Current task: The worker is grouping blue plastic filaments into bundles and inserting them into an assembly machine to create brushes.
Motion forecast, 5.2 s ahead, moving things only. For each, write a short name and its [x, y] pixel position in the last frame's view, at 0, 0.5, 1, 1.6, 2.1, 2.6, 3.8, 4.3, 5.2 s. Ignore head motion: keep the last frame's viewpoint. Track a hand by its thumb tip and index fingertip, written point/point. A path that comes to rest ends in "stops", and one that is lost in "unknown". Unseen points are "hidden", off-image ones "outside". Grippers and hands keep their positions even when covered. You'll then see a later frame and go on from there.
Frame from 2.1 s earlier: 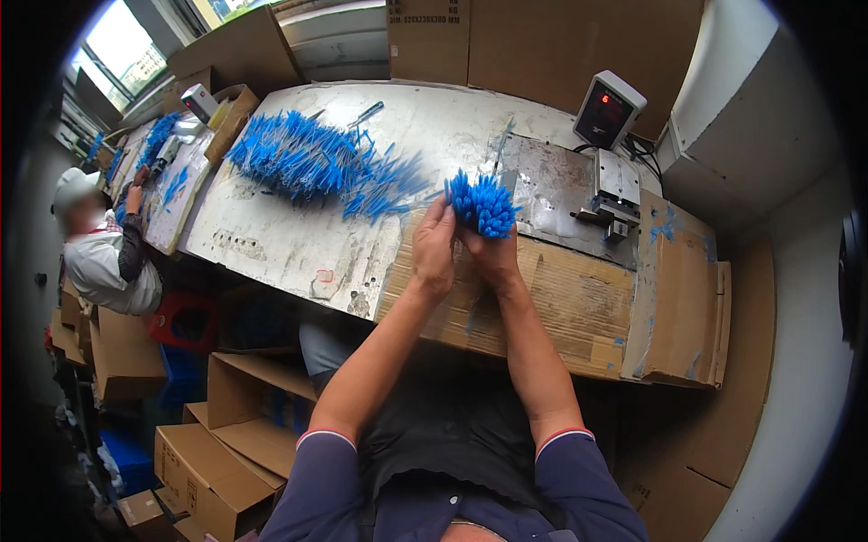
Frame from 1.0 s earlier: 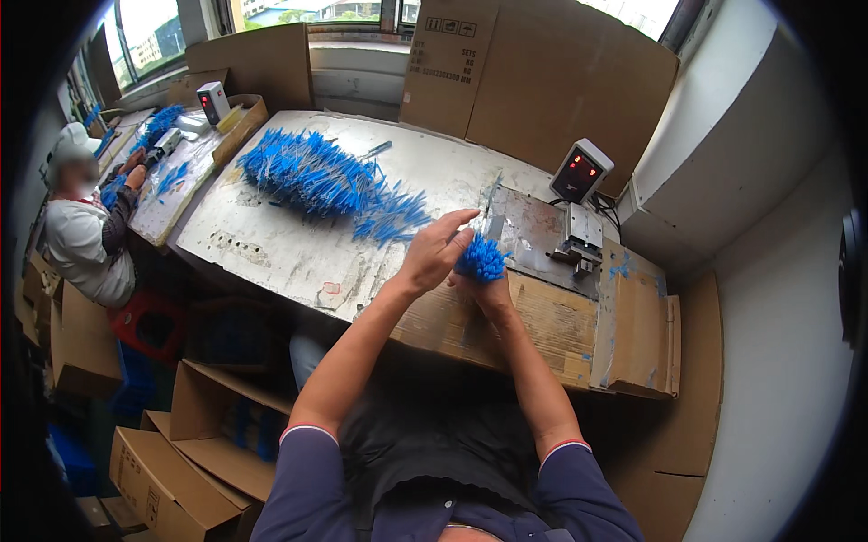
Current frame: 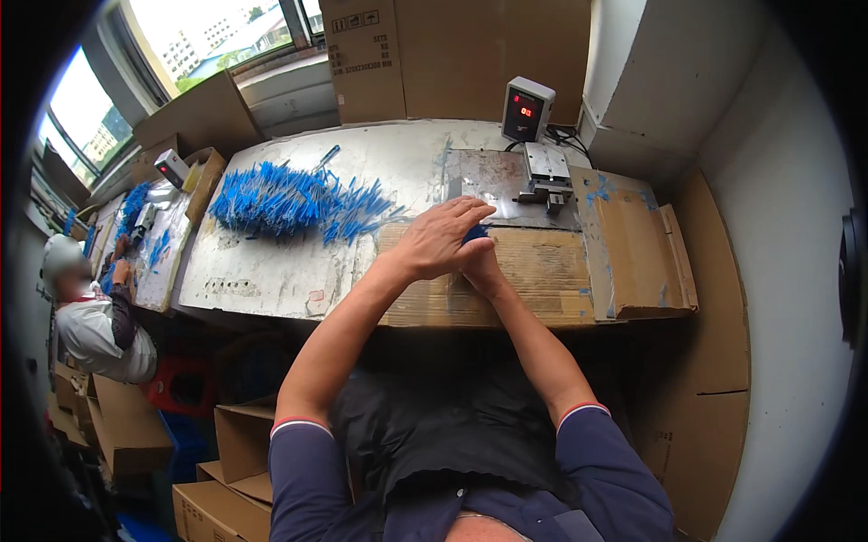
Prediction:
large bundle of blue wire brushes: [475, 234] [481, 227] [485, 229] [484, 243] [487, 248] [503, 239] [572, 221] stops
left hand: [490, 240]/[489, 206] [459, 188]/[459, 164] [464, 235]/[464, 221] [462, 238]/[456, 229] [481, 230]/[485, 213] [453, 245]/[454, 243] [502, 185]/[501, 184] [502, 184]/[501, 184] [524, 205]/[520, 201]
right hand: [442, 245]/[447, 230] [458, 243]/[461, 227] [466, 252]/[466, 234] [464, 267]/[464, 254] [460, 268]/[463, 254] [478, 253]/[477, 244] [550, 232]/[554, 232] [550, 226]/[555, 227] [557, 221]/[561, 221]

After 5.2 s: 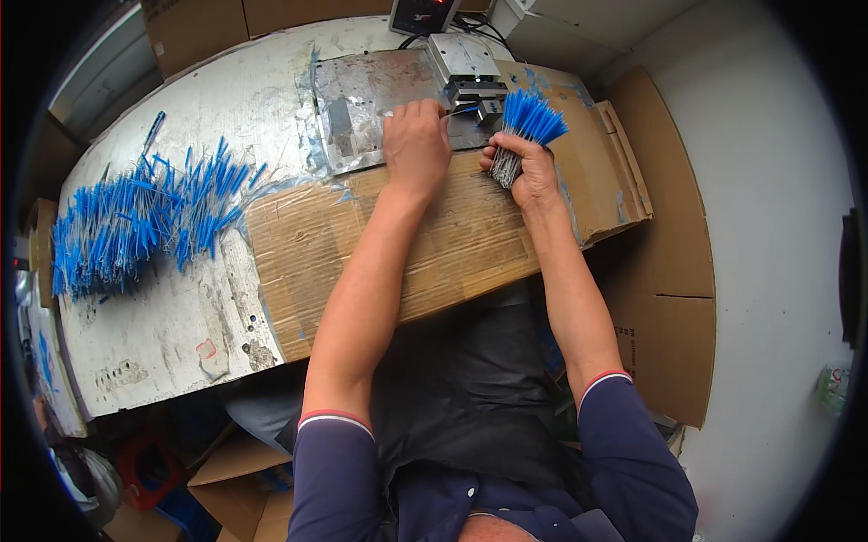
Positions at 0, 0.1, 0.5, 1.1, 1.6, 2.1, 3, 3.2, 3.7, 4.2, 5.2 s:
large bundle of blue wire brushes: [523, 131] [522, 133] [523, 135] [513, 125] [509, 117] [526, 127] [514, 119] [512, 116] [522, 123] [523, 130] [515, 137]
small bunch of blue wire brushes: [461, 112] [463, 111] [461, 104] [451, 84] [453, 91] [467, 108] [447, 79] [445, 78] [467, 98] [467, 105] [478, 88]
left hand: [446, 119]/[440, 114] [443, 118]/[439, 113] [442, 120]/[443, 116] [430, 106]/[427, 103] [432, 106]/[428, 103] [445, 116]/[442, 112] [428, 100]/[424, 99] [426, 99]/[423, 97] [446, 114]/[443, 111] [445, 117]/[444, 117] [460, 108]/[457, 107]

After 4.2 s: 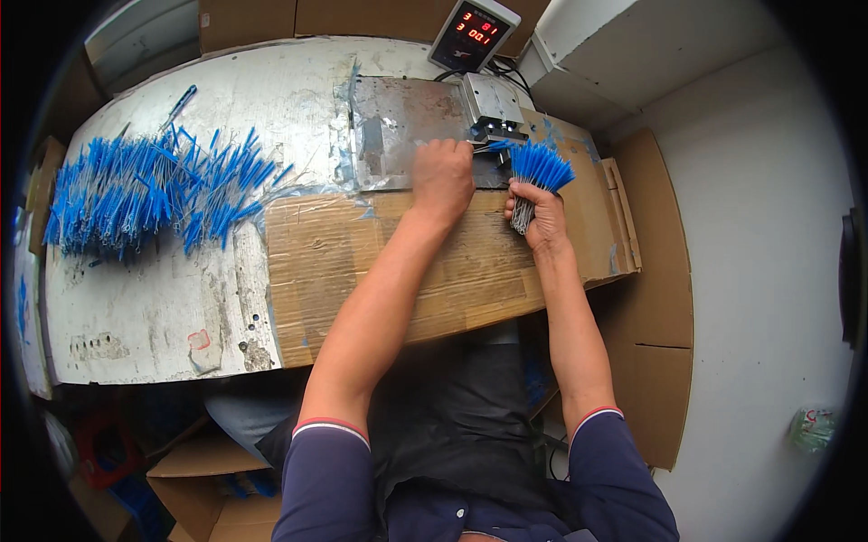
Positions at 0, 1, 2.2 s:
small bunch of blue wire brushes: [490, 146] [504, 132] [492, 134]
left hand: [467, 154]/[466, 154] [484, 148]/[481, 147] [471, 148]/[468, 147]

